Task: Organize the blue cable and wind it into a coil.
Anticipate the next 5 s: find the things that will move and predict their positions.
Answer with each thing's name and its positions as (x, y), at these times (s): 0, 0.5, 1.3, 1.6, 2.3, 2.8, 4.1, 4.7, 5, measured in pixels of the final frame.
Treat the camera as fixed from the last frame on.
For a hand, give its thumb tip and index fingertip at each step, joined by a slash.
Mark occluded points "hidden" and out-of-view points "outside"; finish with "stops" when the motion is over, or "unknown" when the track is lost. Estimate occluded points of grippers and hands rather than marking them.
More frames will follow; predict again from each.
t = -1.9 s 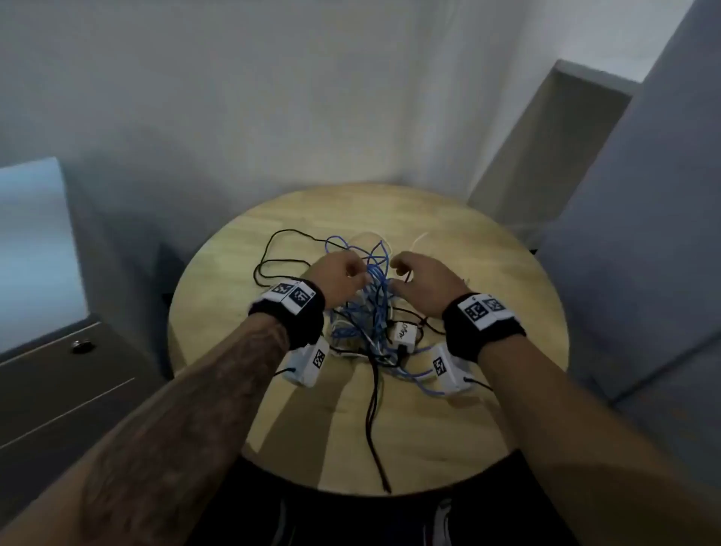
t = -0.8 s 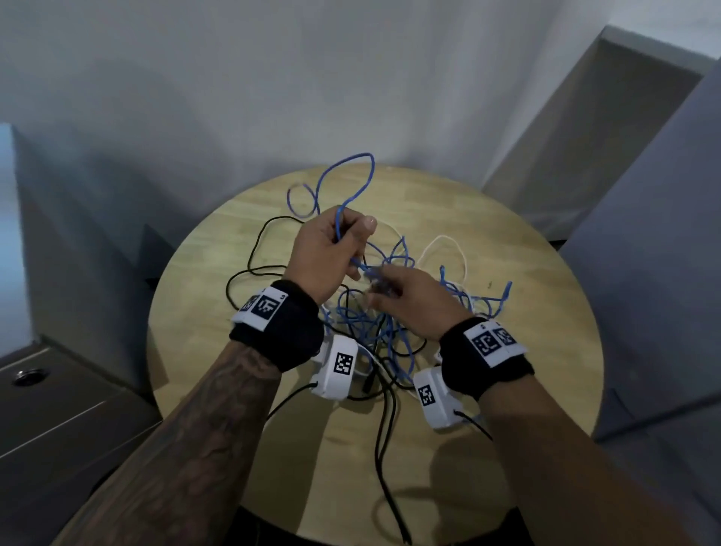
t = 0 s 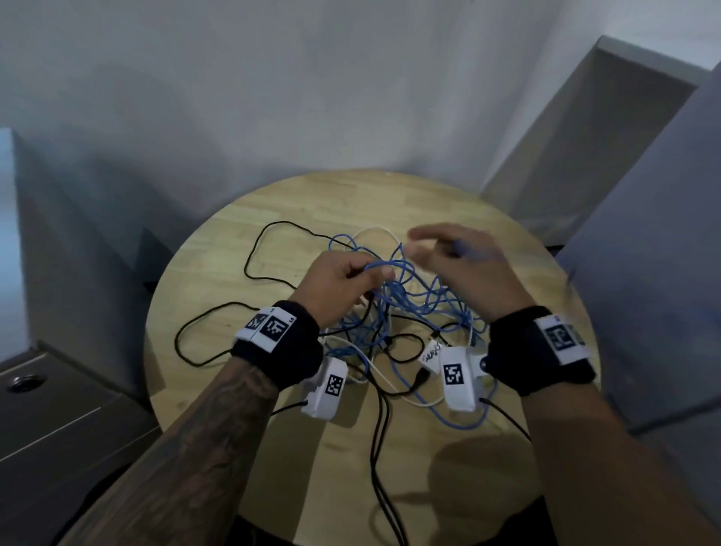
blue network cable: (411, 276) (458, 242) (513, 247) (510, 248) (442, 271) (444, 239) (483, 253) (457, 257) (361, 275)
left hand: (386, 265)/(389, 278) (390, 293)/(393, 292) (397, 289)/(404, 296) (375, 272)/(362, 243) (394, 261)/(395, 267) (367, 229)/(380, 233) (364, 254)/(372, 264) (374, 234)/(381, 255) (280, 211)/(289, 220)
right hand: (408, 241)/(411, 240) (455, 201)/(458, 215) (538, 193)/(527, 232) (535, 199)/(519, 236) (399, 256)/(401, 265) (417, 228)/(437, 239) (480, 186)/(472, 202) (417, 229)/(424, 232) (395, 309)/(431, 294)

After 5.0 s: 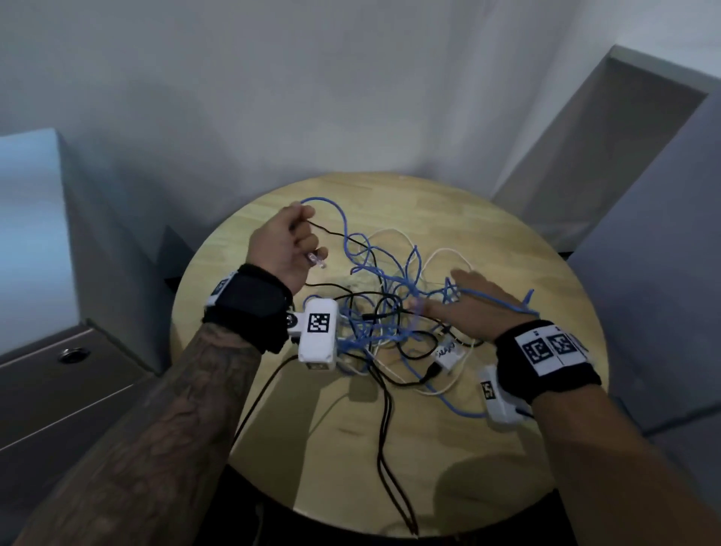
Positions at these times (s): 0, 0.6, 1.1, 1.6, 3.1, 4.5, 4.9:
blue network cable: (377, 268) (384, 280) (412, 275) (361, 300) (407, 279) (348, 259) (379, 270)
left hand: (303, 206)/(311, 215) (315, 220)/(335, 219) (391, 252)/(393, 278) (344, 230)/(361, 225) (395, 267)/(418, 298) (318, 217)/(337, 217) (370, 256)/(381, 278)
right hand: (408, 301)/(443, 291) (461, 333)/(469, 339) (430, 240)/(424, 248) (370, 314)/(364, 334) (429, 257)/(427, 255) (371, 328)/(365, 325) (391, 279)/(385, 295)

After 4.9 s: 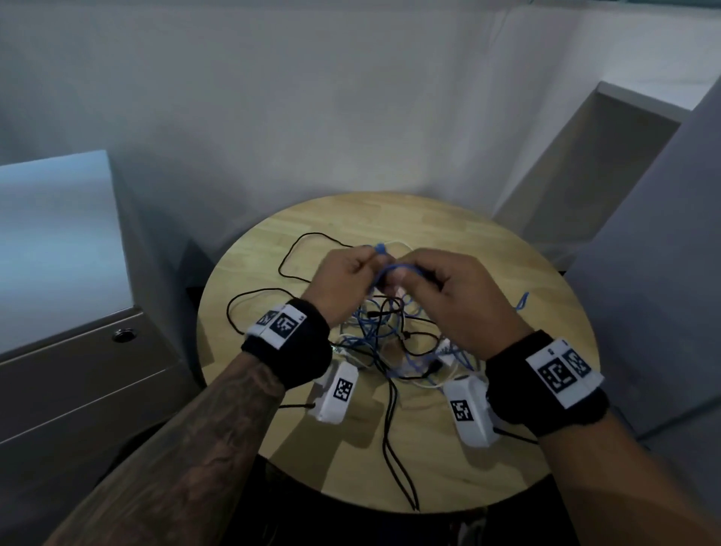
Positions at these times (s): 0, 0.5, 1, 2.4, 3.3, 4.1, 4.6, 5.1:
blue network cable: (386, 266) (378, 259) (395, 273) (410, 279) (405, 274) (403, 285) (375, 254) (393, 272)
left hand: (378, 255)/(388, 275) (363, 231)/(381, 230) (390, 266)/(394, 286) (412, 269)/(417, 293) (399, 268)/(393, 298) (403, 263)/(411, 287) (353, 223)/(362, 240) (374, 238)/(379, 259)
right hand: (396, 271)/(391, 284) (392, 294)/(381, 291) (398, 270)/(400, 290) (425, 258)/(414, 250) (445, 260)/(443, 237) (406, 292)/(406, 290) (430, 250)/(413, 274) (431, 268)/(460, 269)

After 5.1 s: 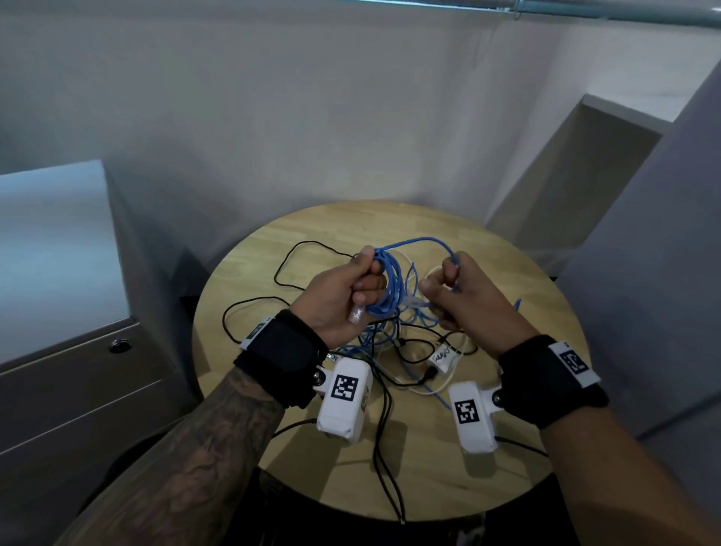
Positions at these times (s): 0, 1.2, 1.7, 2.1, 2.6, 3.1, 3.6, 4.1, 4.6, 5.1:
blue network cable: (389, 281) (393, 281) (397, 287) (398, 272) (412, 297) (404, 299) (411, 337) (391, 289) (399, 295) (404, 292)
left hand: (369, 249)/(375, 269) (370, 249)/(377, 269) (373, 253)/(382, 276) (378, 258)/(387, 280) (409, 273)/(408, 292) (401, 275)/(408, 291) (418, 309)/(426, 322) (382, 260)/(388, 274) (390, 263)/(396, 277) (392, 259)/(405, 262)
right hand: (426, 277)/(454, 279) (411, 268)/(392, 276) (412, 271)/(414, 263) (383, 272)/(411, 256) (438, 247)/(427, 270) (419, 260)/(406, 277) (504, 209)/(488, 219) (426, 282)/(420, 282) (418, 276)/(411, 278) (422, 269)/(416, 263)

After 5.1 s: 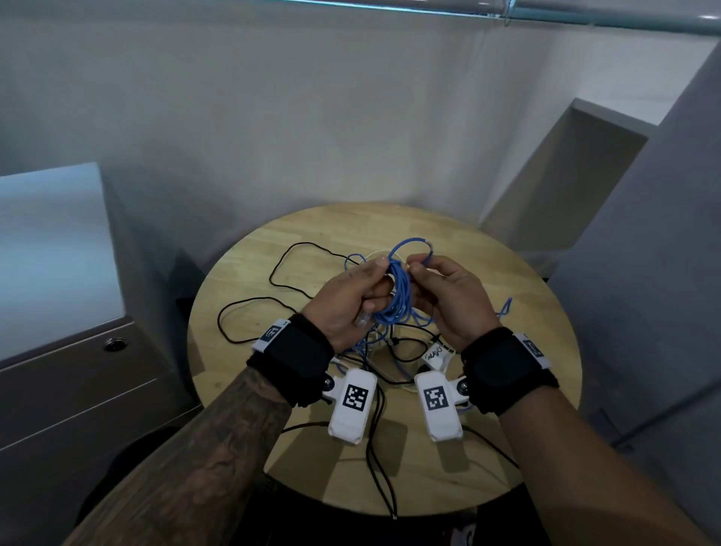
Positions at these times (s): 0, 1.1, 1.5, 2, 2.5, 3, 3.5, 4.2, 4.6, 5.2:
blue network cable: (397, 290) (400, 299) (403, 298) (400, 300) (396, 312) (385, 316) (386, 303) (366, 297) (343, 302) (299, 339)
blue network cable: (400, 332) (400, 332) (400, 332) (400, 332) (400, 332) (400, 332) (400, 332) (400, 332) (400, 332) (346, 307)
left hand: (385, 258)/(398, 261) (391, 263)/(405, 267) (398, 273)/(409, 276) (405, 270)/(407, 278) (395, 281)/(399, 293) (375, 290)/(387, 297) (379, 281)/(396, 279) (365, 281)/(375, 261) (333, 282)/(341, 285) (301, 304)/(291, 299)
right hand: (414, 268)/(408, 262) (402, 261)/(419, 276) (409, 258)/(413, 262) (410, 265)/(394, 270) (410, 293)/(404, 292) (431, 269)/(424, 273) (401, 286)/(394, 282) (384, 291)/(391, 297) (374, 281)/(373, 289) (384, 294)/(385, 298)

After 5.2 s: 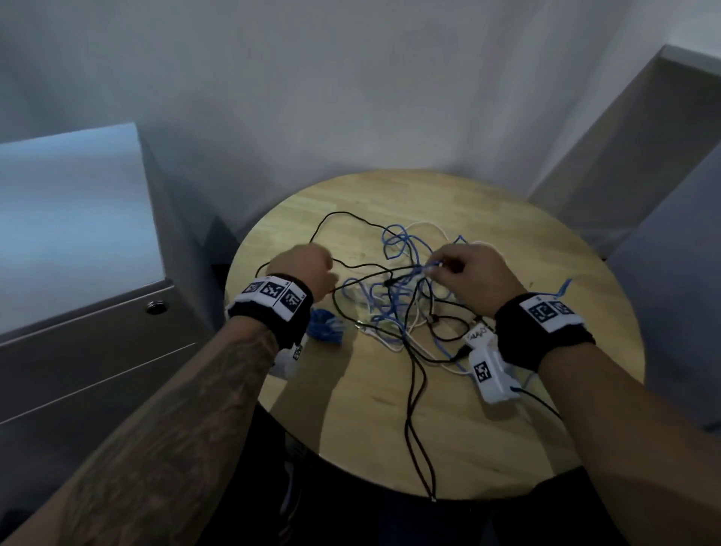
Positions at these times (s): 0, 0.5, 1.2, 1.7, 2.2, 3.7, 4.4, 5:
blue network cable: (403, 281) (468, 201) (424, 198) (504, 161) (541, 172) (587, 170) (506, 205) (589, 173)
left hand: (338, 275)/(327, 270) (458, 242)/(447, 221) (417, 188)/(423, 191) (457, 167)/(469, 164) (431, 218)/(434, 235) (489, 241)/(491, 248) (465, 177)/(472, 175) (473, 274)/(467, 269)
right hand: (428, 268)/(429, 273) (495, 168)/(484, 174) (459, 236)/(455, 234) (452, 190)/(449, 179) (503, 160)/(491, 167) (609, 124)/(595, 151) (456, 225)/(459, 233) (587, 134)/(580, 142)

